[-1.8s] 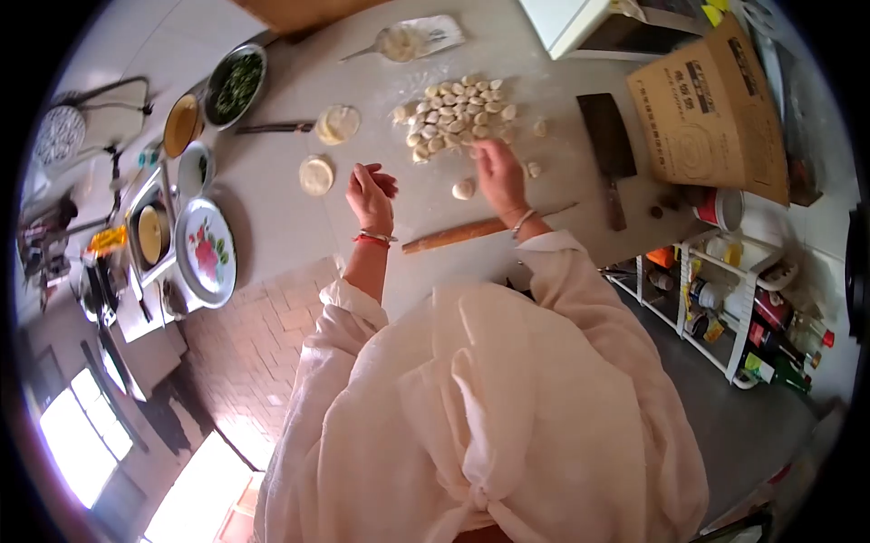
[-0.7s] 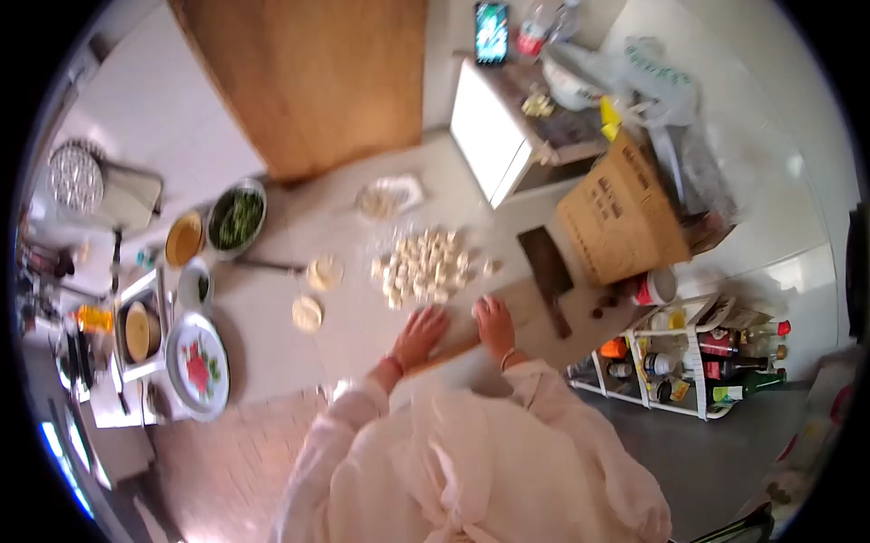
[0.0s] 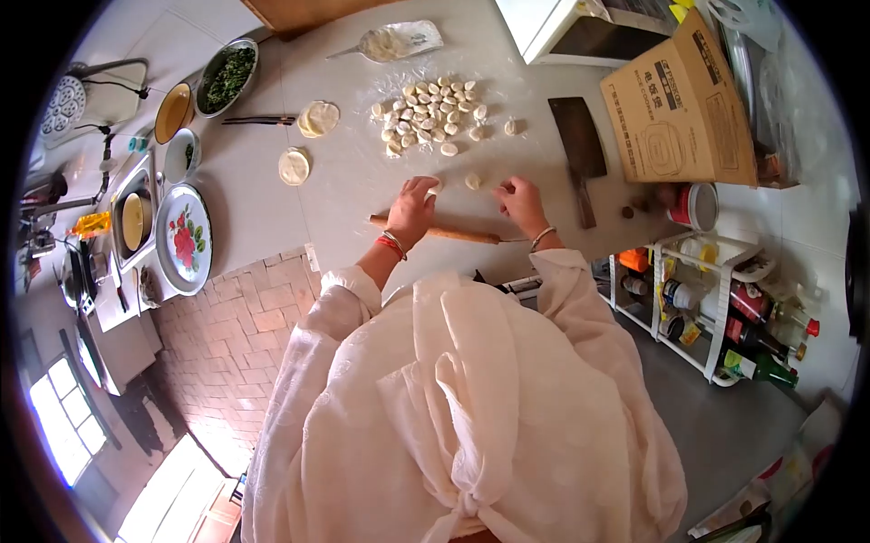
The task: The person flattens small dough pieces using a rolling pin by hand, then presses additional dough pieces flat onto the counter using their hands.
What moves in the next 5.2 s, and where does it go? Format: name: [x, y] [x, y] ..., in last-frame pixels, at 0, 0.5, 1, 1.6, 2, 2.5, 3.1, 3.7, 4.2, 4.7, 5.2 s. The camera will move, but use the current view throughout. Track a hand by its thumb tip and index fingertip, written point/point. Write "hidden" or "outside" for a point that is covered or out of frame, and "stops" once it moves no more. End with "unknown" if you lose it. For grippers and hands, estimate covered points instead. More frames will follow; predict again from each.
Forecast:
small dough piece: [511, 128] [511, 128] [511, 128] [511, 128] [511, 128] [497, 127] [496, 162] stops
left hand: [431, 198]/[435, 183] [424, 190]/[429, 176] [426, 186]/[434, 171] [410, 214]/[410, 211] [356, 208]/[363, 202] [407, 182]/[412, 176] [414, 211]/[418, 205] [396, 231]/[400, 224] [446, 224]/[453, 208] [402, 191]/[408, 187] [393, 197]/[396, 173]
right hand: [497, 189]/[500, 189] [514, 151]/[528, 139] [490, 150]/[513, 125] [501, 203]/[499, 190] [491, 181]/[492, 177] [492, 133]/[496, 123] [524, 170]/[536, 158] [482, 157]/[509, 133] [483, 156]/[468, 140] [471, 180]/[474, 168] [458, 172]/[471, 145]

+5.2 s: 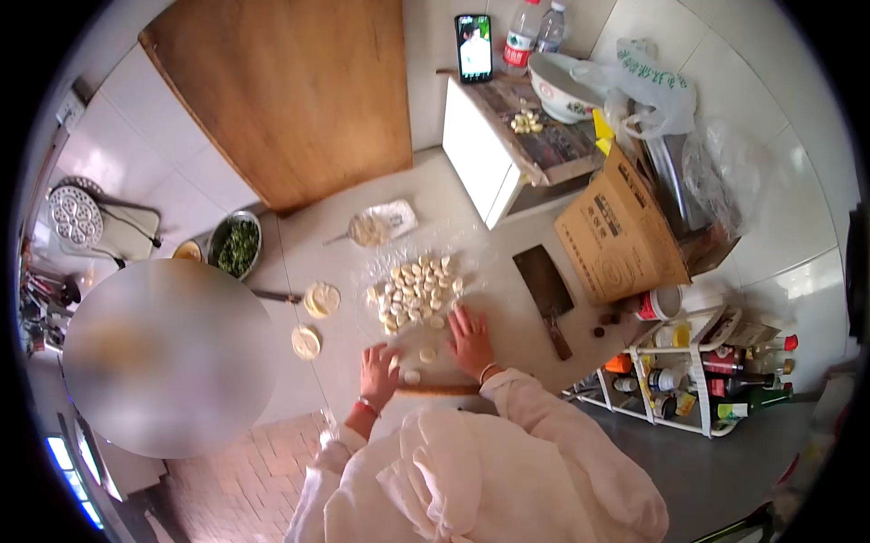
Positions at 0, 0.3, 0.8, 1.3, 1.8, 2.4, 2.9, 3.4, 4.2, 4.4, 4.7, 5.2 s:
left hand: [396, 369]/[396, 350] [400, 367]/[401, 352] [452, 382]/[458, 375] [368, 359]/[370, 352] [367, 362]/[362, 347] [409, 371]/[408, 354] [414, 386]/[417, 380] [411, 370]/[413, 364] [435, 335]/[439, 323] [439, 345]/[448, 335] [442, 347]/[443, 339] [446, 348]/[445, 333]
right hand: [447, 341]/[454, 317] [443, 342]/[452, 310] [455, 343]/[452, 324] [455, 309]/[452, 306] [450, 320]/[456, 301] [445, 324]/[459, 300] [473, 357]/[472, 354] [454, 320]/[454, 315] [460, 345]/[465, 338] [461, 342]/[466, 335] [471, 341]/[476, 330] [443, 313]/[458, 286]

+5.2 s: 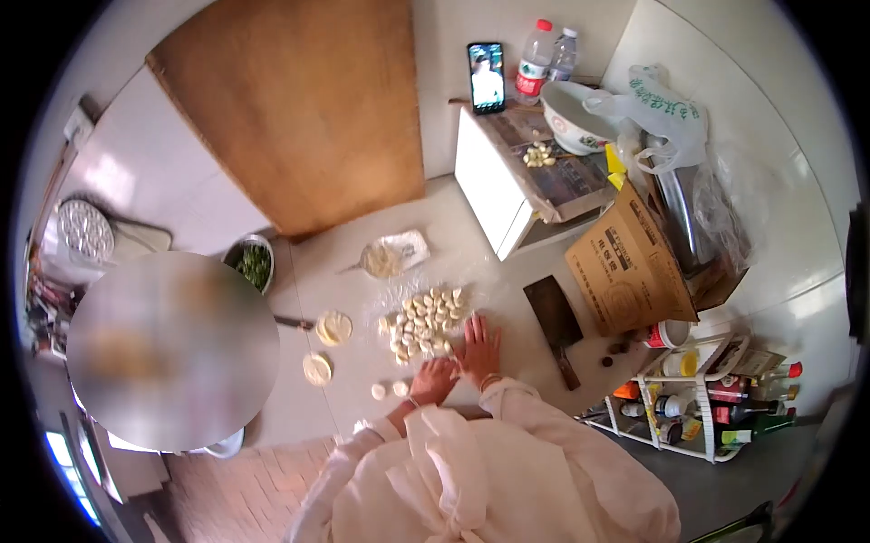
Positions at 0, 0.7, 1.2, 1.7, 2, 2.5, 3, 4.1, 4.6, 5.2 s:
left hand: [456, 378]/[455, 364] [448, 414]/[452, 405] [449, 398]/[446, 386] [384, 415]/[386, 410] [398, 411]/[401, 406] [396, 418]/[398, 413] [422, 417]/[425, 412] [387, 418]/[388, 415] [381, 419]/[384, 414] [409, 420]/[409, 413]
right hand: [454, 344]/[469, 317] [447, 367]/[440, 357] [485, 364]/[485, 363] [435, 357]/[435, 338] [420, 357]/[421, 330] [446, 365]/[446, 353] [474, 361]/[479, 361] [477, 383]/[479, 378] [454, 351]/[465, 329] [470, 348]/[476, 335]

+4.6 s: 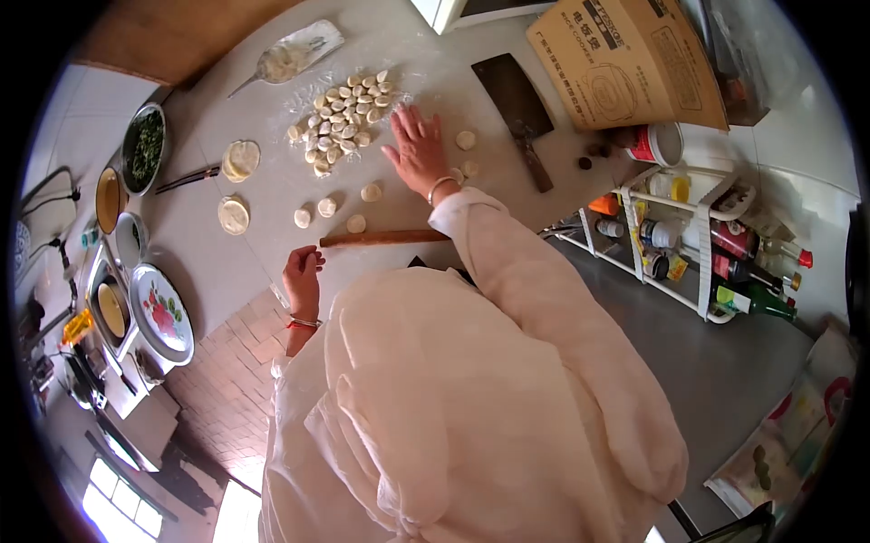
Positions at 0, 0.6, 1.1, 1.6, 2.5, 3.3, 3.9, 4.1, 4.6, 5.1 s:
small dough piece: [326, 206] [326, 206] [352, 200] hidden hidden hidden hidden hidden hidden hidden
left hand: [311, 255]/[314, 248] [342, 248]/[341, 239] [340, 209]/[333, 195] [315, 178]/[307, 171] [377, 189]/[365, 149] [250, 179]/[279, 158] [310, 197]/[309, 187] [333, 168]/[333, 149] [333, 185]/[316, 161] [359, 175]/[326, 136]
right hand: [384, 148]/[395, 118] [401, 138]/[407, 121] [399, 138]/[417, 141] [342, 187]/[342, 178] [374, 161]/[374, 126] [316, 215]/[312, 208] [377, 156]/[377, 149] [358, 141]/[359, 133] [366, 131]/[368, 111] [354, 134]/[360, 100]

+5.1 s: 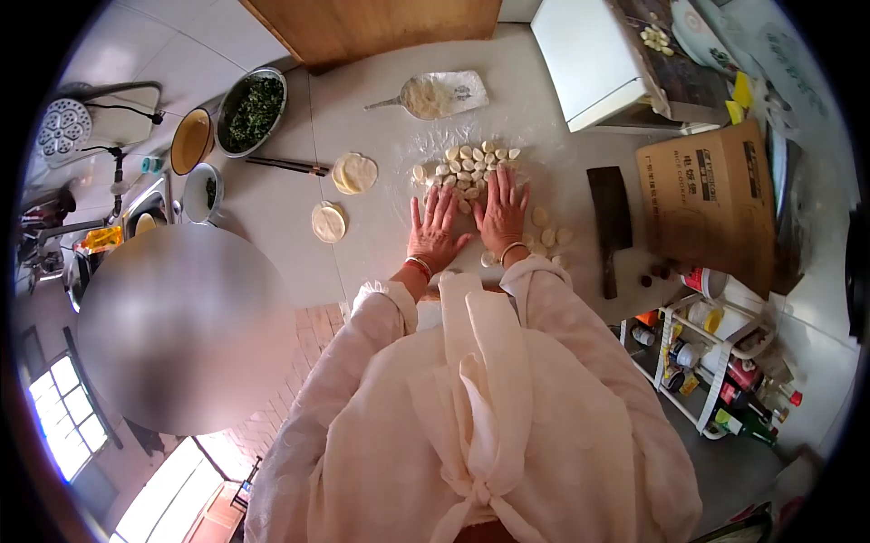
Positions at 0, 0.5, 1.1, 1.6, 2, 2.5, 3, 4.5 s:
left hand: [468, 237]/[454, 192] [395, 212]/[422, 228] [421, 212]/[415, 201] [433, 227]/[429, 219] [445, 226]/[435, 203] [455, 221]/[444, 189] [388, 218]/[411, 207] [429, 223]/[419, 196]
right hand: [476, 199]/[493, 170] [501, 198]/[496, 198] [516, 222]/[520, 215] [472, 243]/[475, 232] [456, 222]/[464, 195] [455, 216]/[460, 185] [420, 266]/[418, 254] [431, 223]/[428, 197]

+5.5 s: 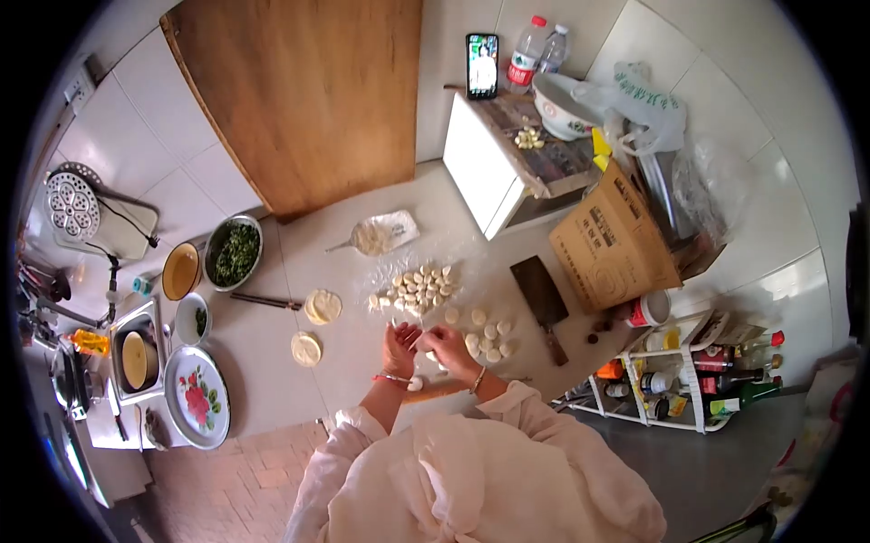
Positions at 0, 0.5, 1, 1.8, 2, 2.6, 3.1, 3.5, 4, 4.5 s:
left hand: [388, 322]/[405, 322] [373, 310]/[373, 295] [380, 381]/[376, 360] [375, 337]/[361, 319] [373, 336]/[355, 321] [368, 345]/[386, 360] [420, 319]/[419, 311] [382, 349]/[384, 338] [377, 366]/[371, 354] [381, 332]/[365, 314]
right hand: [425, 335]/[426, 342] [382, 302]/[378, 295] [404, 363]/[402, 358] [380, 338]/[372, 316] [380, 337]/[372, 314] [405, 360]/[405, 355] [440, 325]/[437, 317] [402, 353]/[400, 347] [404, 355]/[404, 344] [384, 340]/[379, 316]

